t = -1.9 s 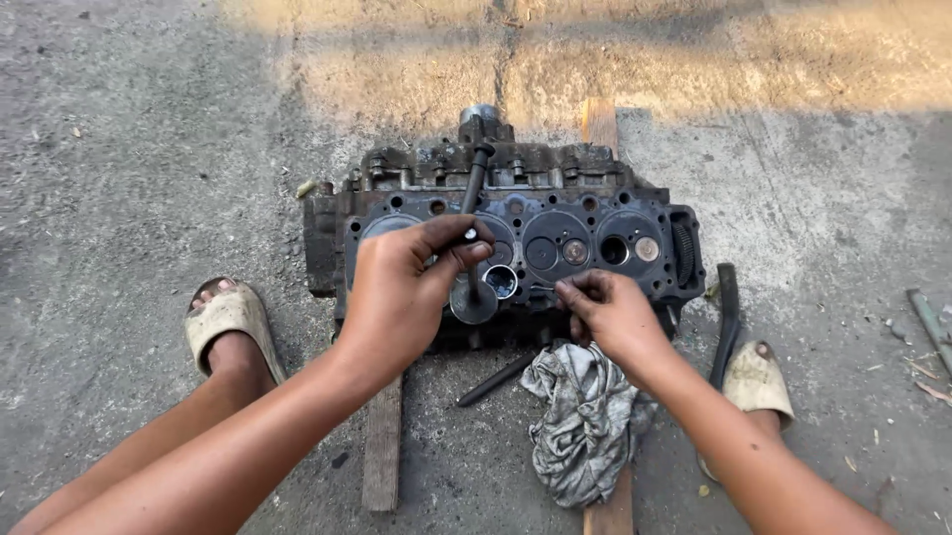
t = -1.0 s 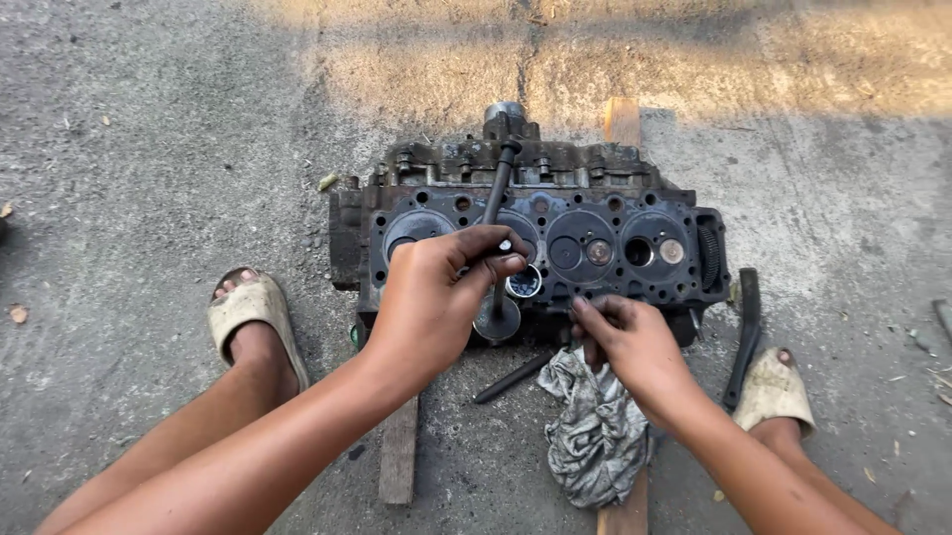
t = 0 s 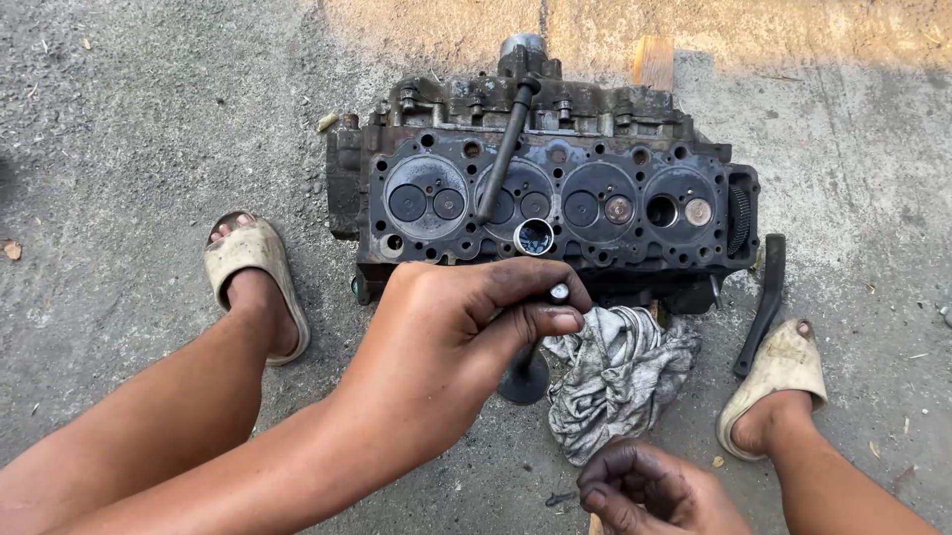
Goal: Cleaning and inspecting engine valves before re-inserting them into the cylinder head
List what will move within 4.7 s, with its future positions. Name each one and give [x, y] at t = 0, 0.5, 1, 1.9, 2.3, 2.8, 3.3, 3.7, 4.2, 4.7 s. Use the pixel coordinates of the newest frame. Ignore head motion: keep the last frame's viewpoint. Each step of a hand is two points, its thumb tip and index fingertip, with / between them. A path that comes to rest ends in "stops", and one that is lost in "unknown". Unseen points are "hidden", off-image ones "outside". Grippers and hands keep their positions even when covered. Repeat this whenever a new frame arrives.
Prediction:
dark metal engine valve: [530, 363] [531, 378] [540, 380] [539, 376] [541, 365] [543, 346] [534, 317] [520, 278] stops
thin small applicator stick: [565, 498] [589, 456] [567, 447] [573, 439] [575, 429] [574, 416] [563, 395] [549, 340] [553, 336] [559, 331]
left hand: [550, 323]/[580, 310] [555, 338]/[582, 325] [558, 343]/[591, 329] [547, 339]/[590, 324] [550, 326]/[587, 307] [552, 307]/[585, 282] [547, 276]/[573, 249] [526, 233]/[538, 209] [524, 233]/[538, 208] [517, 218]/[536, 201]
right hand: [599, 502]/[593, 494] [616, 466]/[614, 458] [600, 459]/[593, 455] [602, 447]/[599, 442] [602, 441]/[600, 437] [599, 430]/[595, 427] [584, 410]/[583, 402] [568, 357]/[566, 347] [566, 349]/[564, 340] [570, 348]/[571, 339]

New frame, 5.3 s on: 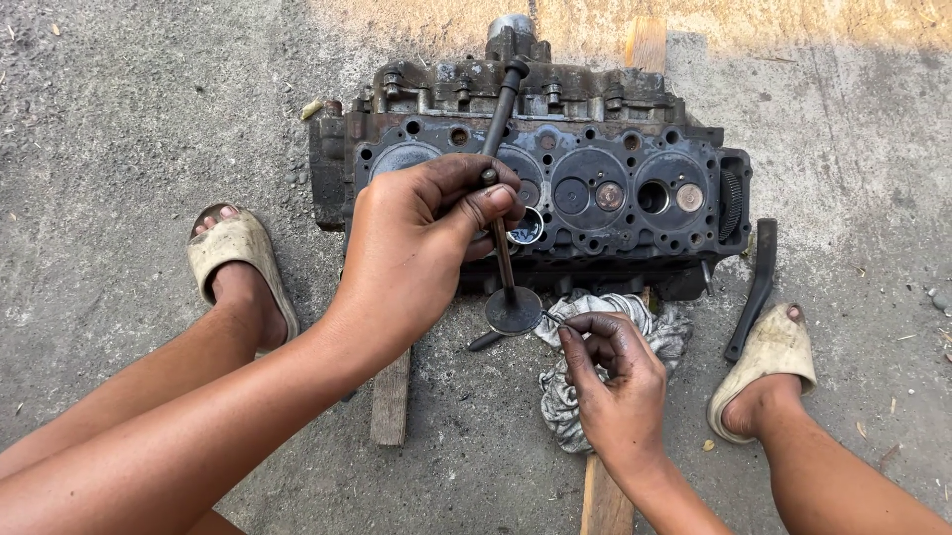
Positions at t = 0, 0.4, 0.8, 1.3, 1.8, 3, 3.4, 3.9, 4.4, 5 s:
dark metal engine valve: [504, 265] [495, 257] [458, 219] [455, 202] [475, 206] [501, 242] [500, 242] [497, 237] [494, 236] [475, 219]
thin small applicator stick: [556, 318] [548, 283] [557, 274] [569, 262] [582, 251] [556, 298] [554, 299] [543, 306] [555, 296] [563, 253]
left hand: [498, 202]/[519, 187] [488, 198]/[513, 181] [453, 169]/[474, 131] [450, 158]/[475, 116] [478, 132]/[492, 123] [497, 174]/[505, 160] [492, 170]/[503, 160] [485, 160]/[496, 150] [484, 156]/[493, 148] [487, 155]/[480, 136]
right hand: [562, 341]/[568, 329] [557, 302]/[557, 295] [563, 234]/[563, 227] [559, 234]/[557, 225] [602, 256]/[595, 249] [575, 321]/[571, 305] [570, 323]/[569, 306] [558, 332]/[560, 315] [566, 322]/[569, 306] [577, 271]/[581, 259]

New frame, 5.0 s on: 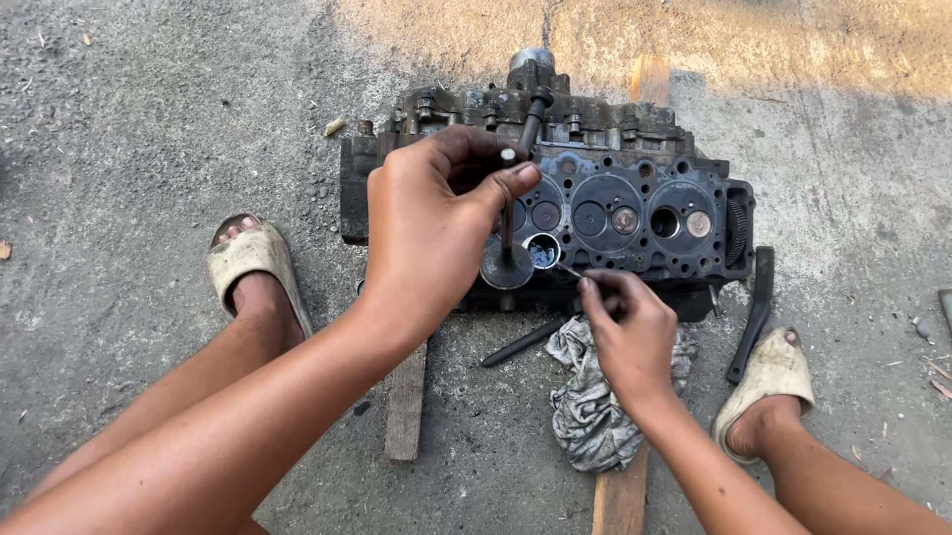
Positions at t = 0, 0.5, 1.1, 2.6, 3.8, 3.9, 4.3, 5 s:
dark metal engine valve: [507, 232] [485, 232] [497, 230] [511, 247] [504, 240] [506, 240] [509, 241] [486, 241]
thin small applicator stick: [570, 270] [548, 246] [605, 280] [556, 296] [547, 304] [548, 304] [557, 288] [547, 255]
left hand: [522, 175]/[515, 159] [512, 175]/[506, 160] [519, 179]/[512, 159] [527, 193]/[514, 170] [514, 180]/[506, 161] [515, 181]/[507, 161] [519, 182]/[512, 161] [522, 202]/[503, 176]
right hand: [584, 288]/[586, 277] [555, 250]/[559, 247] [628, 297]/[618, 296] [577, 313]/[576, 312] [566, 324]/[570, 313] [566, 322]/[572, 311] [574, 309]/[579, 299] [562, 263]/[571, 263]

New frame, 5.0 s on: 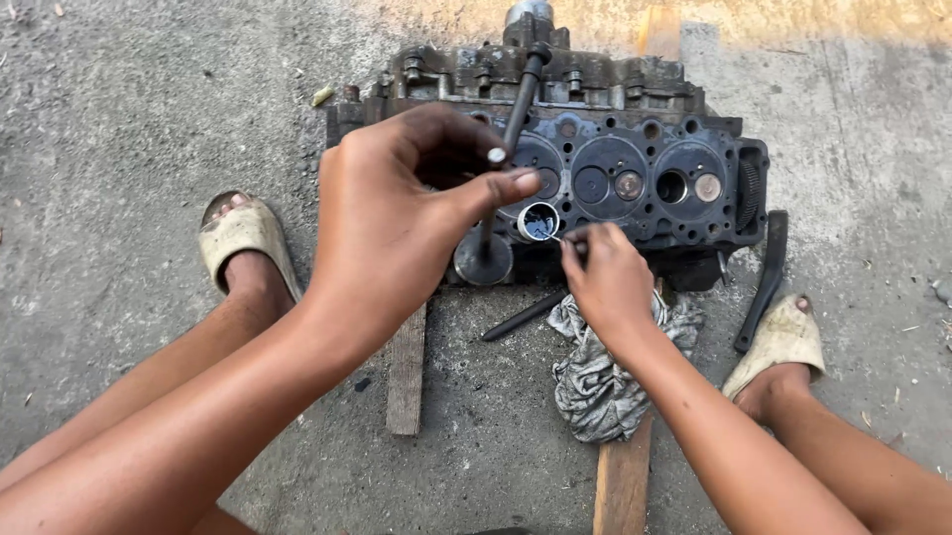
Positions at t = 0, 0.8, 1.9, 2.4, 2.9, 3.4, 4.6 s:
dark metal engine valve: [486, 230] [475, 223] [539, 301] [537, 301] [537, 298] [537, 300] [507, 268]
thin small applicator stick: [555, 238] [549, 230] [566, 344] [562, 339] [566, 328] [566, 322] [564, 250]
left hand: [525, 186]/[504, 157] [517, 168]/[489, 149] [581, 259]/[551, 237] [580, 256]/[551, 236] [577, 255]/[549, 234] [579, 257]/[549, 237] [554, 228]/[534, 198]
right hand: [571, 246]/[580, 245] [570, 230]/[573, 228] [594, 359]/[582, 354] [592, 352]/[579, 346] [593, 344]/[580, 336] [592, 339]/[581, 328] [582, 257]/[587, 255]

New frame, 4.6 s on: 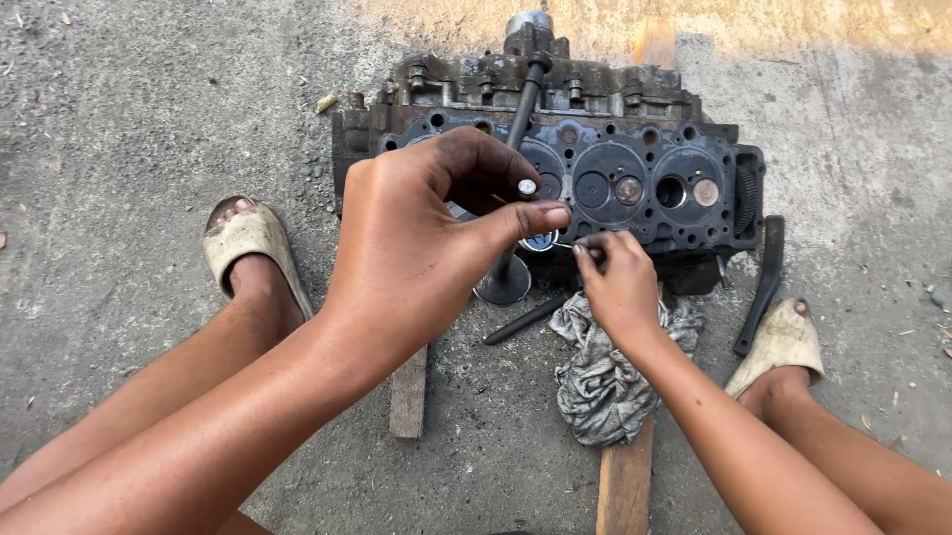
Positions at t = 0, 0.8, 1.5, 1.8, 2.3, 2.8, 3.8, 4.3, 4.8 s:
dark metal engine valve: [507, 260] [467, 243] [509, 267] [515, 270] [516, 268] [516, 273] [504, 260] stops
thin small applicator stick: [562, 245] [577, 225] [563, 300] [554, 299] [557, 291] [558, 283] [552, 292] [558, 282] [579, 255]
left hand: [554, 220]/[534, 190] [529, 165]/[494, 140] [550, 204]/[509, 205] [554, 202]/[514, 203] [559, 203]/[517, 197] [555, 208]/[515, 203] [543, 188]/[497, 184] [542, 194]/[505, 189] [540, 202]/[507, 189]
right hand: [580, 252]/[584, 250] [600, 232]/[596, 234] [588, 314]/[579, 307] [578, 312]/[571, 306] [581, 305]/[572, 299] [579, 300]/[573, 290] [572, 313]/[570, 306] [573, 301]/[572, 295] [593, 277]/[594, 269]

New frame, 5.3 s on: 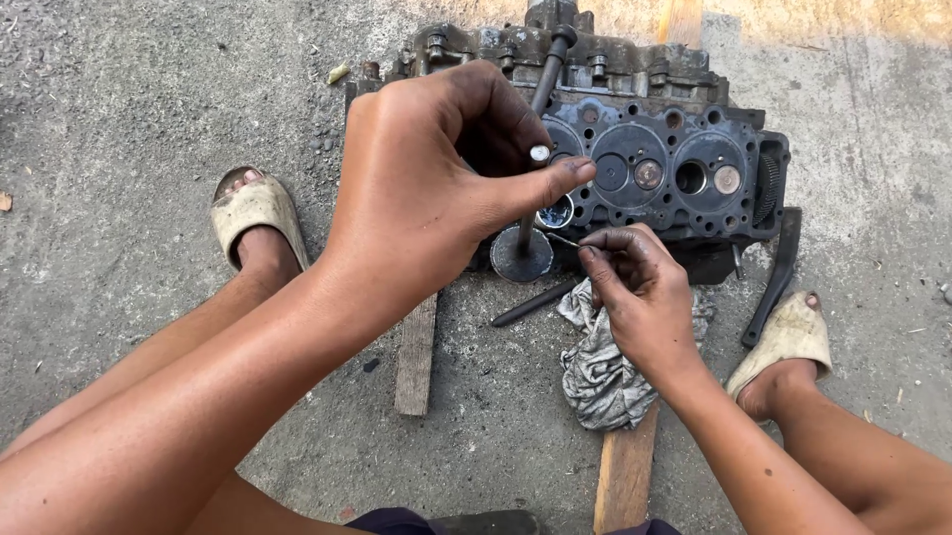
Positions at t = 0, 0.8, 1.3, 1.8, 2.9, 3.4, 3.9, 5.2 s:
dark metal engine valve: [525, 232] [505, 227] [490, 233] [485, 231] [527, 268] stops
thin small applicator stick: [565, 241] [571, 237] [577, 230] [583, 225] [557, 310] [559, 303] [565, 297] [568, 295]
left hand: [576, 172]/[536, 157] [563, 162]/[524, 147] [544, 155]/[505, 154] [536, 147]/[500, 150] [560, 192]/[525, 202] [564, 193]/[526, 204] [561, 199]/[525, 208] [560, 190]/[521, 200]
right hand: [585, 259]/[582, 254] [588, 257]/[587, 251] [567, 214]/[573, 207] [602, 235]/[594, 240] [581, 327]/[571, 322] [583, 321]/[572, 315] [587, 318]/[580, 308] [587, 317]/[586, 306]

